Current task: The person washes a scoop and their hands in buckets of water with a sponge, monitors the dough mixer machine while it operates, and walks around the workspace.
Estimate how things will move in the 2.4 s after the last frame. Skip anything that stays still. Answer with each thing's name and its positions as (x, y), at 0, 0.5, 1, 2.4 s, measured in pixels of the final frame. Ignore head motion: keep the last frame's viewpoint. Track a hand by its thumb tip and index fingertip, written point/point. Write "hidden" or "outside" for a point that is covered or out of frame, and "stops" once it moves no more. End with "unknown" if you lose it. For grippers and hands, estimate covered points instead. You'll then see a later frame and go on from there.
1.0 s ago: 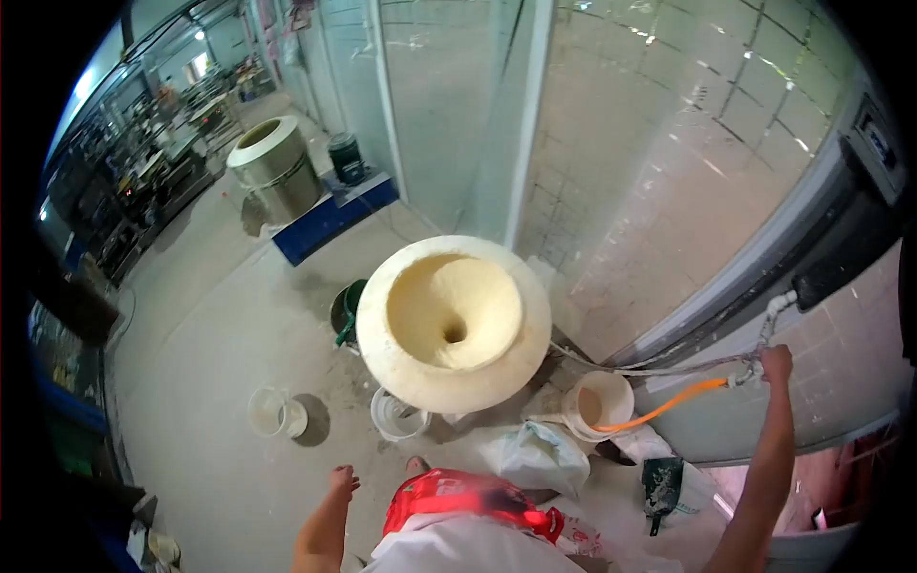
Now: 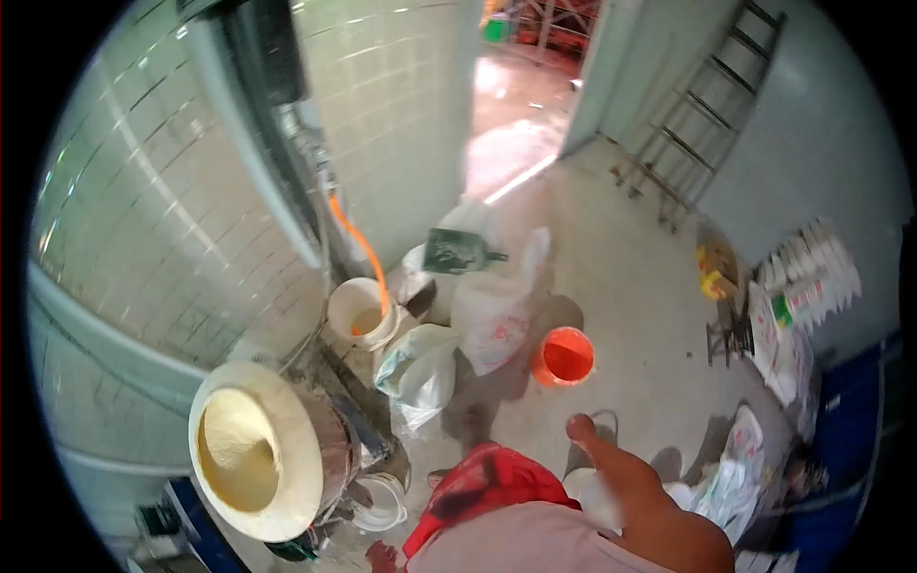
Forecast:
left hand: (377, 540)/(378, 542) (397, 488)/(396, 487) (475, 395)/(475, 396) (602, 283)/(599, 287)
right hand: (568, 429)/(571, 428) (611, 450)/(611, 454) (631, 449)/(629, 452) (699, 271)/(699, 271)

